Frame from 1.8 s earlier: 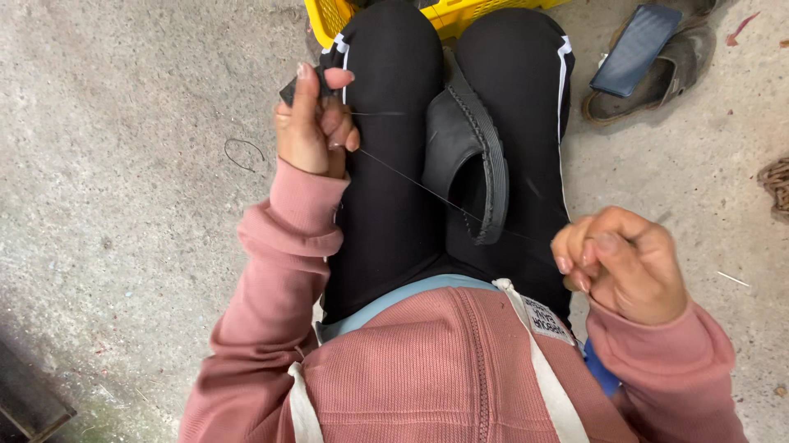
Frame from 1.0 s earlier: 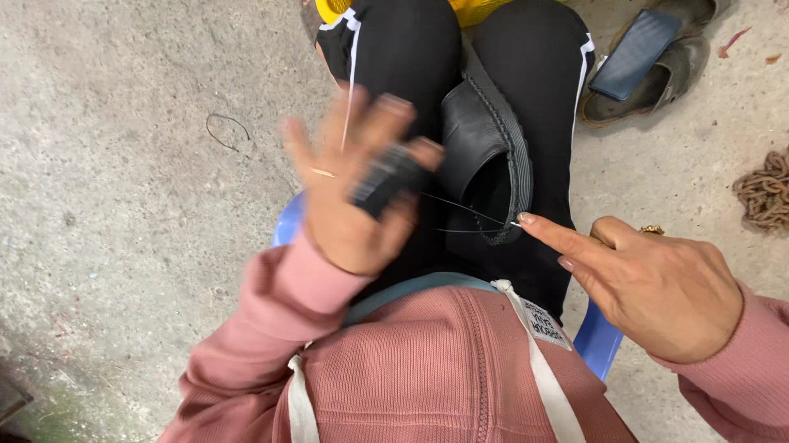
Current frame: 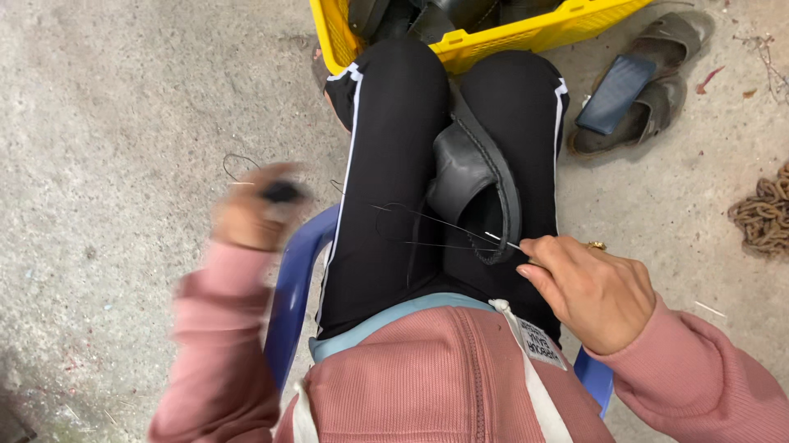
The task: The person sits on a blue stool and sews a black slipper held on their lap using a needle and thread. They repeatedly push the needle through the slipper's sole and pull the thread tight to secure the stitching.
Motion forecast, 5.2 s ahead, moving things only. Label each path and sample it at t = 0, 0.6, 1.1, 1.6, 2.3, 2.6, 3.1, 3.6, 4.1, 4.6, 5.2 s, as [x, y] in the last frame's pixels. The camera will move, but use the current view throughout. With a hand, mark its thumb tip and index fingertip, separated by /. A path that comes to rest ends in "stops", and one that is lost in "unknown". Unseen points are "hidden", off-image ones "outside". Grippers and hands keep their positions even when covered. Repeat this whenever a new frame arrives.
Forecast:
black slipper: [480, 176] [480, 176] [480, 176] [481, 167] [478, 174] [478, 174] [478, 174] [478, 174] [478, 174] [472, 156] [474, 161]
wooden-handled sewing awl: [542, 256] [536, 260] [537, 257] [628, 294] [563, 252] [547, 279] [559, 280] [571, 280] [582, 203] [514, 233] [564, 276]
thin black thread: [432, 219] [434, 230] [476, 241] [534, 257] [461, 214] [463, 221] [501, 245] [457, 225] [465, 242] [455, 244] [474, 243]
left hand: [315, 208]/[306, 186] [471, 312]/[469, 282] [472, 247]/[481, 231] [491, 256]/[522, 216] [468, 255]/[450, 247] [518, 309]/[506, 305] [425, 289]/[396, 268] [351, 112]/[391, 117] [425, 217]/[401, 212] [406, 240]/[400, 234] [269, 182]/[256, 159]
right hand: [526, 268]/[533, 252] [526, 263]/[531, 265] [518, 264]/[513, 226] [625, 320]/[576, 260] [523, 242]/[525, 260] [525, 271]/[502, 260] [756, 207]/[768, 185] [606, 236]/[593, 263] [540, 186]/[550, 159] [493, 205]/[489, 171] [561, 287]/[538, 243]

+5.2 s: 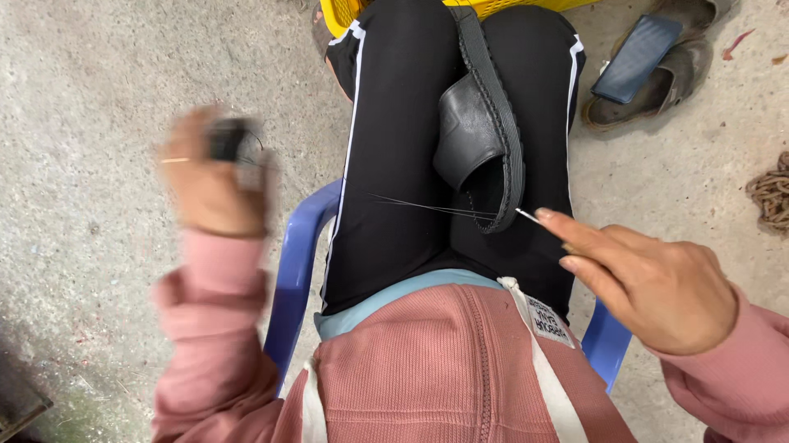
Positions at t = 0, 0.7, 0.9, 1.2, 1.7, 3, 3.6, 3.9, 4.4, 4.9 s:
wooden-handled sewing awl: [577, 249] [578, 245] [579, 242] [567, 237] [548, 231] [563, 246] [569, 249] [572, 250] [650, 245] [576, 234]
thin black thread: [438, 208] [438, 208] [438, 208] [455, 214] [486, 224] [486, 208] [586, 199] [517, 223] [538, 218] [435, 191]
left hand: [266, 150]/[251, 126] [506, 243]/[510, 160] [505, 242]/[512, 159] [509, 238]/[521, 157] [469, 259]/[472, 229] [451, 219]/[448, 194] [450, 260]/[436, 217] [416, 179]/[453, 168] [382, 94]/[414, 63] [244, 108]/[212, 86]
right hand: [574, 260]/[551, 214] [561, 252]/[534, 217] [561, 250]/[536, 215] [545, 237]/[524, 208] [532, 243]/[542, 222] [517, 240]/[535, 229] outside/[778, 233] [542, 240]/[536, 222] [639, 220]/[620, 245] [569, 250]/[543, 203]

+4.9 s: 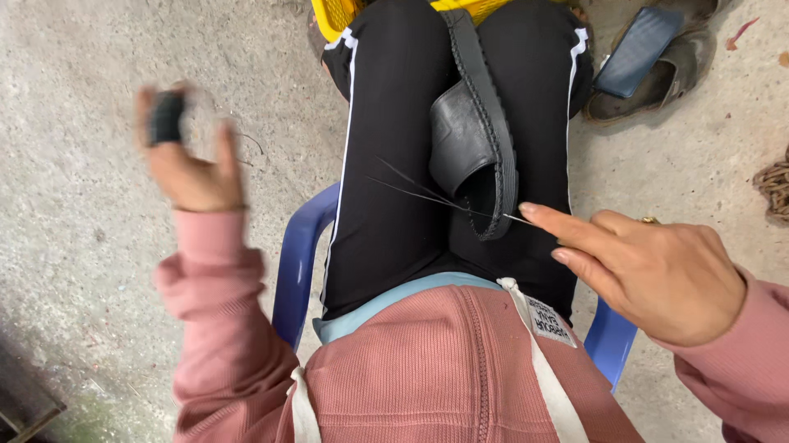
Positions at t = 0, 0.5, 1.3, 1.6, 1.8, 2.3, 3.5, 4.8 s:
wooden-handled sewing awl: [573, 239] [576, 238] [552, 226] [551, 227] [587, 242] [650, 298] [566, 232] hidden
thin black thread: [432, 197] [432, 197] [447, 199] [489, 226] [489, 226] [486, 211] [412, 144] [509, 222]
left hand: [239, 119]/[206, 98] [501, 246]/[506, 170] [483, 290]/[496, 260] [486, 231]/[498, 168] [495, 248]/[516, 180] [392, 150]/[402, 119] [493, 201]/[519, 170] [436, 291]/[387, 286]
right hand: [566, 255]/[540, 208] [568, 253]/[533, 212] [536, 236]/[541, 223] [532, 233]/[523, 201] [573, 253]/[535, 204] [631, 293]/[608, 296] [568, 203]/[557, 210] [743, 180]/[748, 160]

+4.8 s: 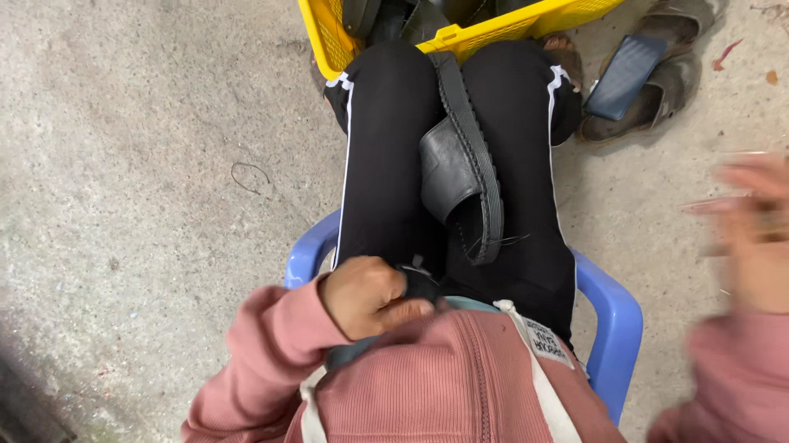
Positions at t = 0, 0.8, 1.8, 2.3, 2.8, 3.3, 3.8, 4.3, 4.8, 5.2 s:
black slipper: [465, 160] [465, 160] [460, 143] [460, 160] stops
wooden-handled sewing awl: hidden [640, 231] [556, 242] [528, 260] [526, 255] [647, 342] [560, 258] [541, 274] [599, 288] [582, 245]
thin black thread: [499, 241] [572, 226] [492, 244] [457, 252] [478, 263] [527, 265] [404, 220] [522, 235] [508, 244] [499, 243]
left hand: [430, 311]/[384, 308] [500, 257]/[494, 248] [490, 255]/[495, 180] [458, 287]/[454, 247] [458, 258]/[466, 200] [461, 240]/[493, 224] [471, 259]/[479, 218] [494, 218]/[485, 209] [469, 281]/[485, 265] [465, 244]/[439, 250]
right hand: [720, 195]/[724, 175] [588, 224]/[588, 210] [533, 252]/[522, 215] [511, 265]/[513, 243] [513, 258]/[495, 228] [624, 347]/[598, 313] [530, 248]/[526, 259] [547, 221]/[546, 245] [562, 283]/[550, 243] [541, 243]/[538, 201]

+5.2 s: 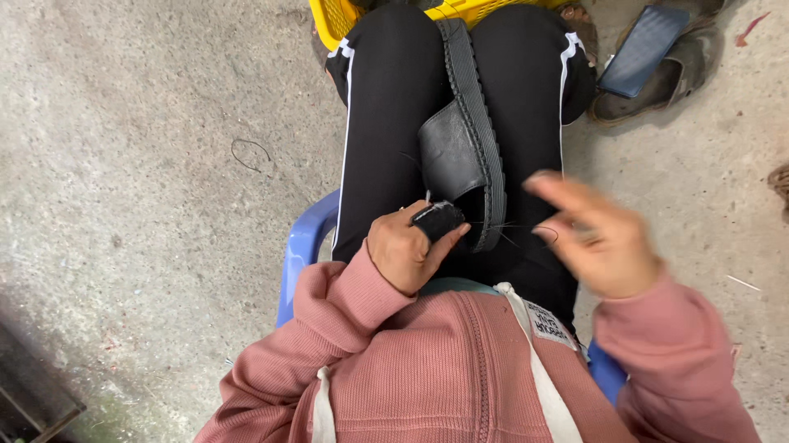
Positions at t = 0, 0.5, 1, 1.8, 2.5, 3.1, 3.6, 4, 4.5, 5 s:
wooden-handled sewing awl: [584, 231] [611, 238] [683, 216] [572, 235] [528, 232] [588, 246] [639, 269] [552, 251] stops
thin black thread: [499, 228] [528, 218] [577, 209] [462, 220] [416, 206] [522, 224] [458, 214] [445, 201] [538, 211] [428, 183]
left hand: [464, 228]/[438, 234] [329, 134]/[351, 151] [509, 254]/[522, 180] [496, 254]/[485, 147] [459, 316]/[459, 306] [484, 236]/[503, 199] [357, 154]/[340, 116] [475, 252]/[485, 237] [399, 263]/[353, 269] [315, 73]/[357, 57]
right hand: [543, 229]/[541, 185] [677, 202]/[635, 238] [625, 187]/[616, 214] [548, 243]/[521, 212] [517, 237]/[525, 225] [577, 254]/[530, 206] [627, 252]/[605, 282] [523, 232]/[519, 241] [785, 165]/outside [559, 207]/[569, 237]

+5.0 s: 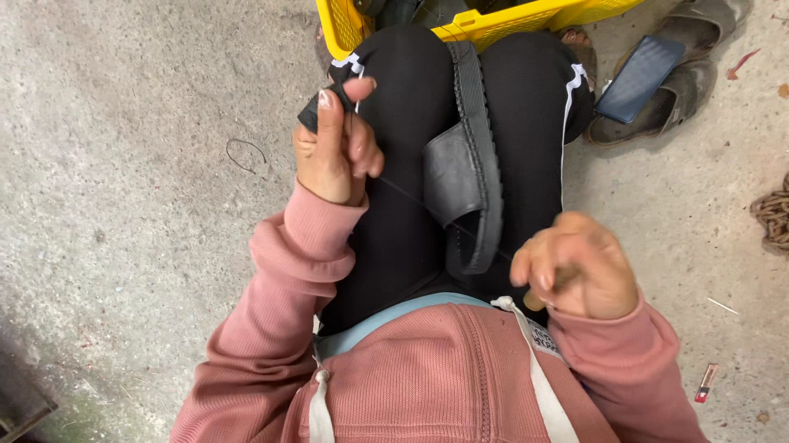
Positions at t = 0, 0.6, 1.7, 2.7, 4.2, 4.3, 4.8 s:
wooden-handled sewing awl: [549, 283] [573, 255] [538, 275] [614, 288] [555, 319] [642, 293] [573, 263]
thin black thread: [432, 209] [406, 216] [356, 194] [522, 261] [449, 241] [517, 248] [413, 212]
left hand: [325, 96]/[367, 82] [324, 180]/[326, 163] [478, 281]/[485, 230] [476, 254]/[495, 230] [486, 314]/[502, 286] [455, 258]/[453, 218] [371, 193]/[359, 186]
right hand: [560, 241]/[569, 270] [554, 270]/[531, 225] [510, 276]/[523, 270] [598, 304]/[558, 250] [527, 325]/[496, 275] [600, 284]/[614, 228] [541, 241]/[549, 257]

